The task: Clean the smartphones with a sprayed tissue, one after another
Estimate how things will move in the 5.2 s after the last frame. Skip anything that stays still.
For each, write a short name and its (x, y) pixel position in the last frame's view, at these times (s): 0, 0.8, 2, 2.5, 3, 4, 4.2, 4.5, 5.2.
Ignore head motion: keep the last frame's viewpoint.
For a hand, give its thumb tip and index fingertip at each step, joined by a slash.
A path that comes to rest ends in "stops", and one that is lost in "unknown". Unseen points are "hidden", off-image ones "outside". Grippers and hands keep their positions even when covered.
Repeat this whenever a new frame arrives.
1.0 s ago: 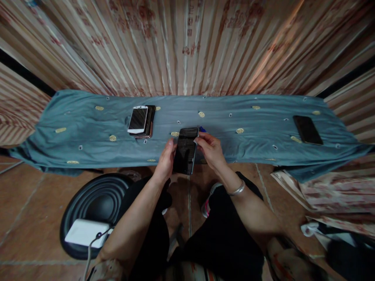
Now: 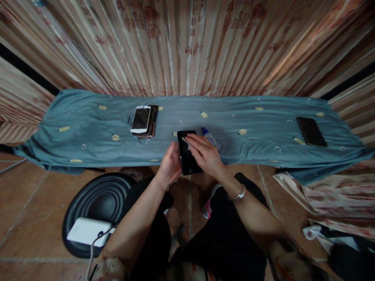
smartphone with cracked black screen and blue-purple back: (188, 154) (186, 154) (184, 150) (174, 145) (174, 144) (177, 145) (183, 146) (188, 154) (191, 153)
crumpled white tissue: (187, 142) (181, 145) (188, 140) (182, 153) (179, 158) (174, 158) (177, 152) (183, 142) (190, 135)
left hand: (175, 141)/(189, 136) (175, 142)/(188, 138) (171, 137)/(182, 131) (159, 133)/(171, 129) (156, 135)/(172, 127) (160, 138)/(177, 133) (166, 140)/(181, 136) (175, 143)/(191, 137) (176, 140)/(189, 135)
right hand: (191, 147)/(183, 140) (192, 155)/(179, 144) (196, 148)/(184, 138) (191, 161)/(178, 152) (188, 166)/(175, 159) (185, 166)/(170, 160) (186, 163)/(173, 155) (190, 154)/(178, 144) (197, 143)/(187, 132)

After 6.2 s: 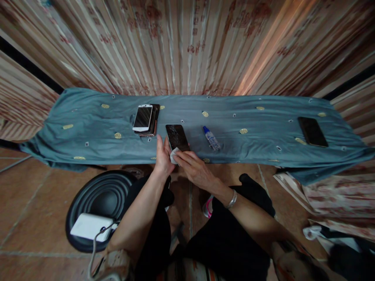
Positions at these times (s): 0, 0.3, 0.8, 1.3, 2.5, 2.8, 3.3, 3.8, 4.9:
smartphone with cracked black screen and blue-purple back: (178, 141) (178, 143) (173, 141) (181, 145) (191, 158) (190, 153) (186, 148) (178, 143) (174, 141)
crumpled white tissue: (174, 155) (172, 157) (181, 151) (189, 143) (190, 134) (196, 135) (194, 136) (187, 147) (183, 153)
left hand: (158, 135)/(175, 129) (155, 134)/(174, 129) (151, 133)/(171, 128) (162, 133)/(178, 129) (185, 140)/(193, 135) (181, 137)/(193, 133) (169, 133)/(184, 131) (159, 131)/(175, 128) (153, 131)/(172, 126)
right hand: (183, 165)/(170, 157) (181, 167)/(169, 160) (189, 158)/(179, 151) (193, 147)/(187, 141) (197, 140)/(187, 131) (202, 139)/(193, 130) (199, 141)/(191, 133) (194, 151)/(184, 144) (189, 158)/(182, 152)

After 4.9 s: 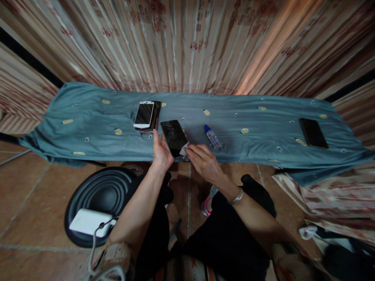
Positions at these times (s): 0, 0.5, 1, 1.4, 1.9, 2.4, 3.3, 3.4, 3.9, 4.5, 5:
smartphone with cracked black screen and blue-purple back: (175, 139) (178, 139) (182, 143) (186, 146) (193, 156) (195, 156) (189, 147) (188, 146) (181, 142) (177, 139) (177, 139)
crumpled white tissue: (184, 151) (176, 155) (178, 153) (181, 136) (185, 132) (193, 136) (194, 138) (193, 139) (190, 147) (189, 157) (184, 155)
right hand: (190, 156)/(183, 150) (182, 160)/(173, 154) (181, 155)/(174, 149) (182, 143)/(176, 137) (187, 136)/(182, 130) (196, 134)/(190, 131) (197, 136)/(193, 135) (196, 138)/(192, 137) (192, 145)/(190, 143) (192, 155)/(187, 153) (191, 158)/(183, 152)

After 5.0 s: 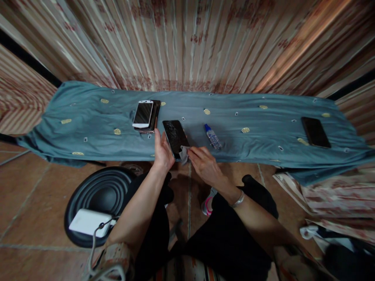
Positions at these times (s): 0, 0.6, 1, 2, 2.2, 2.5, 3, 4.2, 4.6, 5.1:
smartphone with cracked black screen and blue-purple back: (176, 139) (185, 141) (191, 151) (190, 150) (190, 150) (195, 151) (196, 151) (198, 149) (192, 145) (187, 143)
crumpled white tissue: (184, 155) (181, 153) (185, 143) (197, 135) (199, 135) (203, 137) hidden (202, 131) (194, 135) (188, 141)
left hand: (156, 128)/(174, 124) (171, 133)/(186, 135) (181, 137)/(191, 134) (176, 134)/(191, 131) (179, 136)/(191, 133) (193, 145)/(189, 138) (207, 159)/(190, 139) (202, 153)/(201, 143) (194, 145)/(197, 142) (187, 140)/(191, 138)
right hand: (190, 158)/(183, 152) (186, 154)/(179, 145) (190, 144)/(185, 134) (198, 132)/(196, 126) (198, 131)/(196, 128) (202, 131)/(199, 130) unknown

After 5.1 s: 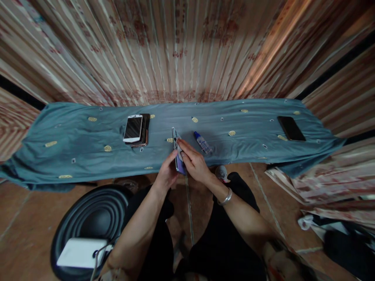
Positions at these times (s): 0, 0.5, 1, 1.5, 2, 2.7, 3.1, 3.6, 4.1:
smartphone with cracked black screen and blue-purple back: (178, 152) (183, 156) (175, 152) (178, 152) (170, 150) (172, 150) (179, 152) (187, 157) (192, 159)
crumpled white tissue: (179, 151) (186, 145) (176, 151) (176, 155) (176, 160) (182, 164) (183, 157) (189, 149) (192, 141)
left hand: (178, 150)/(182, 147) (184, 153)/(188, 153) (173, 148)/(177, 148) (178, 149)/(183, 149) (171, 145)/(180, 150) (166, 146)/(177, 145) (176, 152)/(183, 150) (186, 156)/(190, 155) (192, 159)/(195, 158)
right hand: (182, 153)/(174, 140) (187, 148)/(181, 135) (181, 158)/(172, 146) (183, 157)/(174, 146) (179, 165)/(172, 154) (184, 168)/(177, 160) (187, 160)/(179, 152) (191, 151)/(185, 144) (194, 144)/(188, 135)

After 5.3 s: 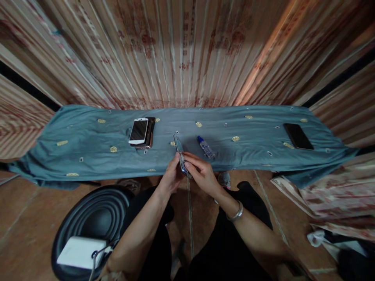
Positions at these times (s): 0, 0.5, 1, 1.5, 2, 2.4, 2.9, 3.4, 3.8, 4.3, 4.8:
smartphone with cracked black screen and blue-purple back: (181, 155) (174, 153) (172, 153) (183, 157) (192, 165) (194, 165) (191, 164) (189, 164) (187, 167) (184, 165) (185, 164)
crumpled white tissue: (184, 162) (178, 165) (180, 168) (188, 160) (194, 156) (199, 153) (204, 149) (190, 146) (183, 146) (178, 150) (187, 147)
left hand: (180, 151)/(187, 156) (173, 149)/(183, 153) (169, 150)/(176, 149) (186, 160)/(187, 151) (200, 170)/(194, 153) (186, 157)/(190, 154) (181, 154)/(193, 154) (181, 154)/(192, 153) (181, 155)/(192, 152) (177, 155)/(183, 150) (174, 156)/(185, 150)
right hand: (186, 164)/(178, 156) (180, 170)/(175, 162) (181, 173)/(176, 165) (186, 162)/(183, 155) (196, 149)/(191, 148) (201, 148)/(200, 152) (202, 147)/(198, 145) (191, 155)/(187, 143) (187, 155)/(180, 142) (187, 160)/(176, 148) (192, 154)/(185, 141)

